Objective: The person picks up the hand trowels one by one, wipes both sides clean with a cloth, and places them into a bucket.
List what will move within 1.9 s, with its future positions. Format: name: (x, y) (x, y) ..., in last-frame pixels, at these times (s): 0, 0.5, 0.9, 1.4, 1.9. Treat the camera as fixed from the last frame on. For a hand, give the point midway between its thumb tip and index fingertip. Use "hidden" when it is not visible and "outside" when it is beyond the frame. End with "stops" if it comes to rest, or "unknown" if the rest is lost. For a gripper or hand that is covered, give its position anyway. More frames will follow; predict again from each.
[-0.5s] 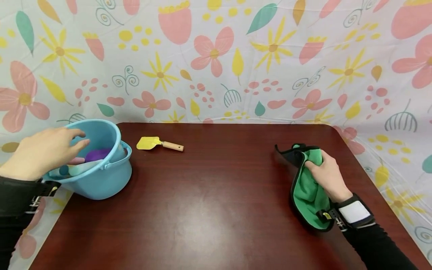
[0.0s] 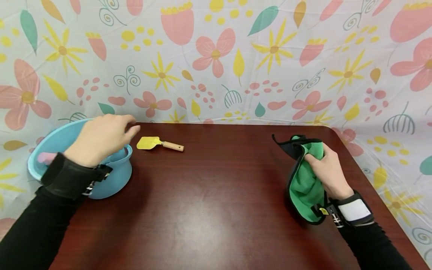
green and gray cloth: (305, 175) (303, 167) (298, 162) (287, 158) hidden
left hand: (143, 130) (172, 140) (178, 143) (171, 140) unknown
right hand: (312, 152) (314, 144) (311, 139) (300, 135) unknown

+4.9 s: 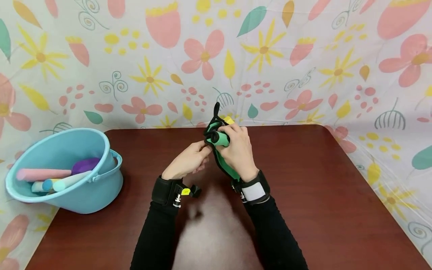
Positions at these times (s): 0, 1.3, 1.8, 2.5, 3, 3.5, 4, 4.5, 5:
green and gray cloth: (222, 146) (238, 142) (216, 151) (235, 146) (247, 145) (232, 145) (220, 155) (237, 146) hidden
left hand: (219, 150) (219, 150) (214, 142) (219, 149) (218, 150) (220, 149) (214, 145) (217, 148) unknown
right hand: (224, 136) (244, 129) (219, 141) (243, 130) (258, 124) (239, 128) (222, 140) (244, 129) unknown

